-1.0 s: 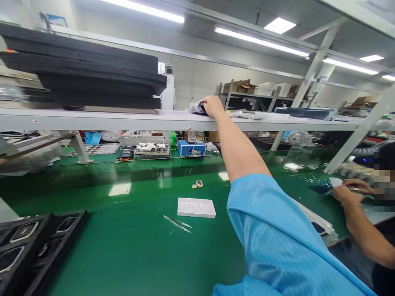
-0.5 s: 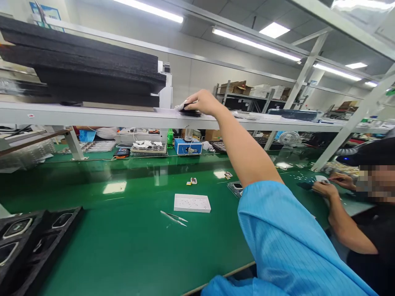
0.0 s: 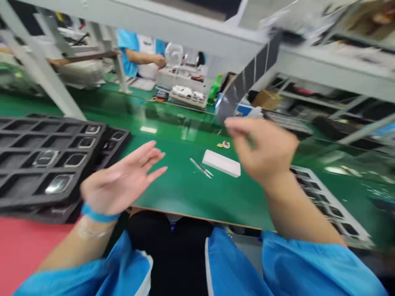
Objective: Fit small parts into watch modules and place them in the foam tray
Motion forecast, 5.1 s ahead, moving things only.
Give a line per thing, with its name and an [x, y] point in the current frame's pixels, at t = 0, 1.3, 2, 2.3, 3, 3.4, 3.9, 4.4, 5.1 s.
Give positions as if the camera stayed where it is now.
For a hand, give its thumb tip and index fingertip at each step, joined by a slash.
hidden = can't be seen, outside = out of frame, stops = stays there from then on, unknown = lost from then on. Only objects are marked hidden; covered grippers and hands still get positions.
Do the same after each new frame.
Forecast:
strip of black adhesive pads: [248, 78] [178, 179] stops
watch module with yellow battery: [225, 145] [218, 144] [189, 155] [192, 154] [189, 158] [188, 155] [188, 158] [188, 159] [186, 165]
left hand: [111, 171]/[143, 148] [179, 163]/[177, 151] [190, 161]/[190, 148] [195, 163]/[192, 149] [194, 168]/[189, 153] [191, 160]/[185, 148] [191, 162]/[186, 149] [188, 161]/[186, 152] [190, 165]/[190, 162]
right hand: [229, 134]/[220, 127] [216, 141]/[219, 141] [193, 157]/[193, 155] [193, 159]/[189, 160] [191, 162]/[187, 165] [220, 155]/[219, 157] [192, 159]/[193, 157] [199, 157]/[198, 152] [191, 160]/[188, 155]

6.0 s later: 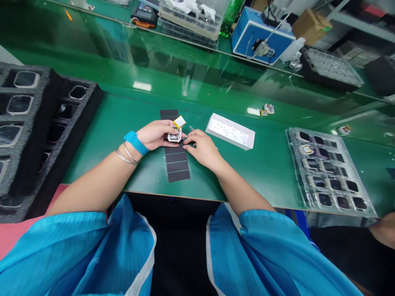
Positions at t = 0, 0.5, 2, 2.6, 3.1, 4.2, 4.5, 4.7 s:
watch module with yellow battery: [175, 134] [175, 134] [184, 137] [182, 133] [187, 132] outside outside outside
watch module with yellow battery: [268, 109] [268, 109] [268, 109] [268, 109] [268, 109] [246, 105] [244, 105] [238, 107]
left hand: [181, 132]/[181, 128] [181, 133]/[180, 129] [187, 136]/[186, 131] [183, 130]/[189, 125] [191, 135]/[194, 128] outside [14, 122]/outside [10, 114]/outside
right hand: [185, 146]/[182, 145] [184, 147]/[184, 150] [191, 127]/[192, 129] [186, 136]/[181, 140] [183, 139]/[186, 122] unknown

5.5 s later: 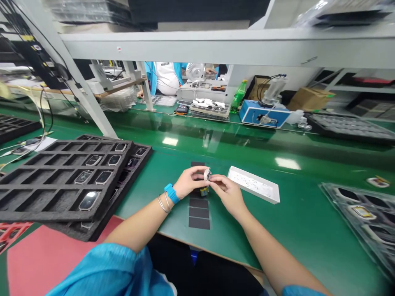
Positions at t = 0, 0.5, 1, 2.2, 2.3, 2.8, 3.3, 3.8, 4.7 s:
watch module with yellow battery: [207, 176] [208, 179] [209, 179] [208, 176] [209, 176] [209, 176] [210, 176] [210, 176] [212, 182]
left hand: [211, 184]/[209, 170] [215, 192]/[207, 174] [216, 190]/[207, 174] [211, 183]/[203, 171] [211, 184]/[203, 171] [212, 184]/[204, 172] [212, 184]/[204, 172] [212, 184]/[204, 172] [212, 191]/[207, 171]
right hand: [210, 182]/[210, 182] [211, 185]/[207, 185] [211, 185]/[207, 185] [241, 173]/[237, 172] [233, 176]/[229, 174] [229, 178]/[224, 177] [228, 178]/[223, 177] [226, 178]/[221, 177] [214, 184]/[212, 186]

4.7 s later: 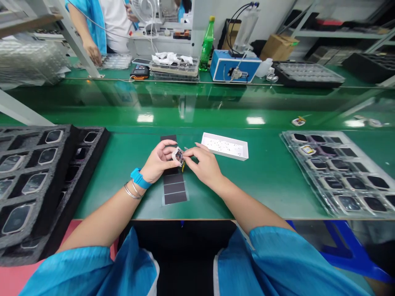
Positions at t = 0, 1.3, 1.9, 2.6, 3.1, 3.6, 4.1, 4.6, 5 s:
watch module with yellow battery: [178, 156] [181, 158] [171, 150] [180, 161] [179, 164] [165, 158] [168, 161] [168, 159] [175, 166]
left hand: [181, 165]/[175, 144] [187, 167]/[179, 152] [174, 154]/[170, 144] [179, 161]/[184, 152] [185, 163]/[186, 158] [169, 155]/[171, 152] [172, 159]/[172, 155] [172, 157]/[173, 153] [180, 163]/[181, 160]
right hand: [184, 156]/[182, 159] [185, 155]/[181, 159] [179, 161]/[178, 155] [190, 156]/[188, 152] [184, 155]/[178, 148] [179, 168]/[177, 170] [178, 167]/[178, 169] [181, 160]/[182, 163] [176, 164]/[183, 162]

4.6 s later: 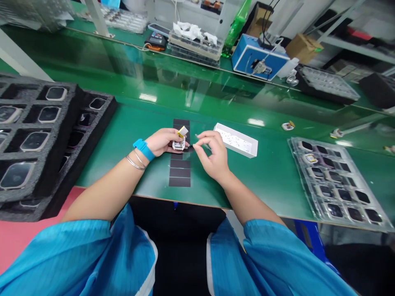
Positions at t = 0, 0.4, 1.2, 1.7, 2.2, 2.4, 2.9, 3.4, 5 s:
watch module with yellow battery: [179, 142] [186, 150] [186, 149] [185, 149] [188, 150] [189, 148] [186, 143] [188, 141] [26, 147]
left hand: [184, 140]/[185, 137] [191, 148]/[192, 145] [190, 147]/[192, 142] [190, 145]/[191, 141] [194, 147]/[192, 143] [195, 152]/[195, 142] [187, 140]/[194, 135] [196, 144]/[196, 136] [43, 152]/outside
right hand: [196, 145]/[196, 148] [190, 148]/[196, 148] [189, 147]/[194, 146] [188, 149]/[192, 149] [193, 140]/[194, 138] [194, 139]/[194, 140] [191, 144]/[185, 147] [188, 146]/[189, 131] unknown

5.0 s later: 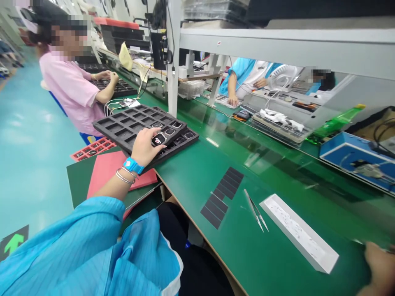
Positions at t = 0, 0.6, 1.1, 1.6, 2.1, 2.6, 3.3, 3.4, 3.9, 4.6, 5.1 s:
watch module with yellow battery: [159, 140] [138, 139] [135, 140] stops
left hand: [163, 145]/[160, 130] [138, 140]/[140, 138] [241, 180]/[246, 187] [250, 187]/[253, 187] [251, 194]/[253, 181] [249, 195]/[257, 180] [250, 196]/[255, 182] [250, 197]/[255, 183] [250, 196]/[251, 179] [250, 194]/[247, 180] [249, 185]/[243, 175]

